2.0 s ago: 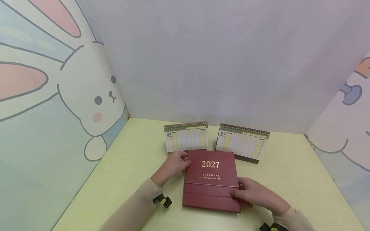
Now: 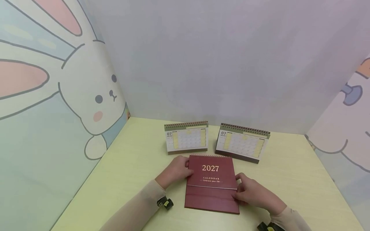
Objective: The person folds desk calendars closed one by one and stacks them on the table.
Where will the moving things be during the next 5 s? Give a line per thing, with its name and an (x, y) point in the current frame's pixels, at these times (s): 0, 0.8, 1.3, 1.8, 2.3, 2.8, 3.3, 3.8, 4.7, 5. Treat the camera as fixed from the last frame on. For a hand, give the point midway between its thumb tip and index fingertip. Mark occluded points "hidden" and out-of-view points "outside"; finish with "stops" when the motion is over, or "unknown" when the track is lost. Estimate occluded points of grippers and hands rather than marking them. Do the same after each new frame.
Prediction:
left hand: (194, 173) (193, 174) (193, 174) (193, 166) (208, 167) (211, 174) (212, 179) (210, 183) unknown
right hand: (234, 191) (234, 191) (234, 191) (237, 185) (228, 174) (224, 177) (220, 181) (215, 184) unknown

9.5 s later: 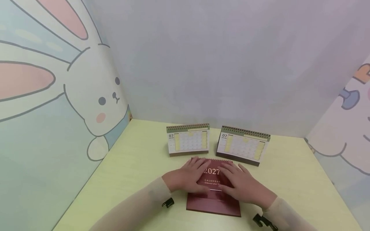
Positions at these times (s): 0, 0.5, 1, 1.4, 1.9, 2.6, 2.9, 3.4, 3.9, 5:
red 2027 desk calendar: (213, 186) (213, 186) (213, 185) (213, 186) (213, 184) (215, 182) (214, 181) (211, 180) (209, 181) (183, 185)
left hand: (212, 177) (202, 164) (196, 170) (197, 170) (198, 169) (200, 169) (200, 167) (196, 166) (192, 166) (170, 171)
right hand: (218, 181) (225, 171) (232, 179) (230, 178) (234, 173) (237, 170) (237, 169) (235, 168) (231, 167) (204, 177)

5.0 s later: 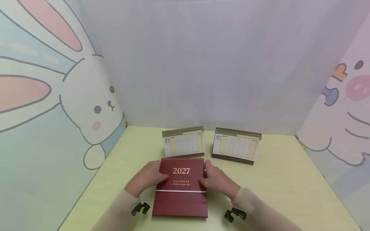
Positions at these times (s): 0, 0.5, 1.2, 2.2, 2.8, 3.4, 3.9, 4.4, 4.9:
red 2027 desk calendar: (181, 187) (177, 189) (173, 190) stops
left hand: (167, 174) (164, 176) (160, 178) (159, 181) (158, 182) (158, 183) (158, 180) (175, 164) (189, 155)
right hand: (201, 178) (196, 181) (192, 183) (191, 186) (191, 186) (192, 186) (192, 185) (204, 170) (214, 165)

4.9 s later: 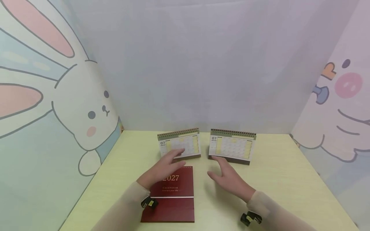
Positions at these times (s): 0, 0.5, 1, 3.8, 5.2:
left hand: (185, 157) (194, 157) (202, 151) (211, 136) (210, 136)
right hand: (211, 166) (223, 164) (241, 160) unknown

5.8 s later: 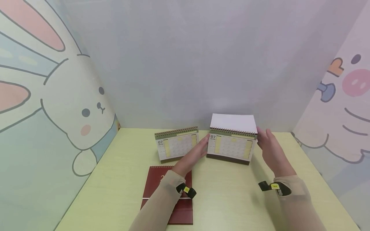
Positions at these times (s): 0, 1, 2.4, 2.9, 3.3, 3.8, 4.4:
right hand: (264, 127) (269, 126) (273, 129) (273, 129) (270, 128) (273, 130) (267, 128)

